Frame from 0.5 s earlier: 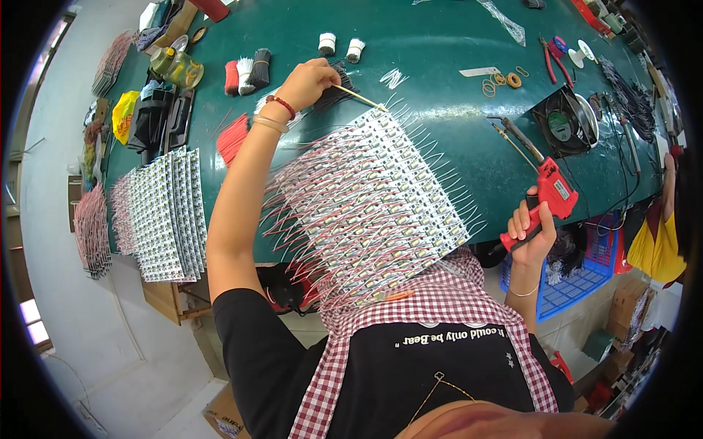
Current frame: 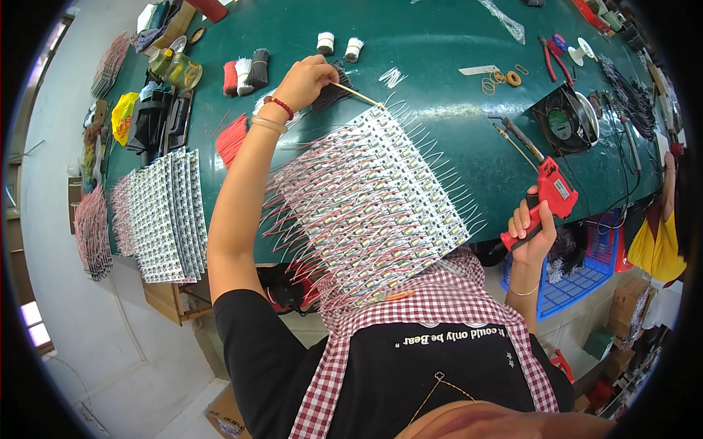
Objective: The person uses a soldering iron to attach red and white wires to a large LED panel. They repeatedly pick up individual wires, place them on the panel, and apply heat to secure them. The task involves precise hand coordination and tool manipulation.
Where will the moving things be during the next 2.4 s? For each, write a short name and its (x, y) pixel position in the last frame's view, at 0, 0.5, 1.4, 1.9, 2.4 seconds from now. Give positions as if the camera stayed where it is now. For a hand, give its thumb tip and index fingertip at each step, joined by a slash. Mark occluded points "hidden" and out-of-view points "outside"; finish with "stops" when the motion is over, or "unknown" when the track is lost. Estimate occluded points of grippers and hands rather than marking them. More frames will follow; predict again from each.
thin wooden stick: (357, 94) (362, 95) (366, 98) (372, 100) (378, 105)
left hand: (326, 81)/(333, 79) (336, 82)/(343, 81) (341, 82)/(348, 83) (349, 83)/(356, 84) (358, 89)/(365, 91)

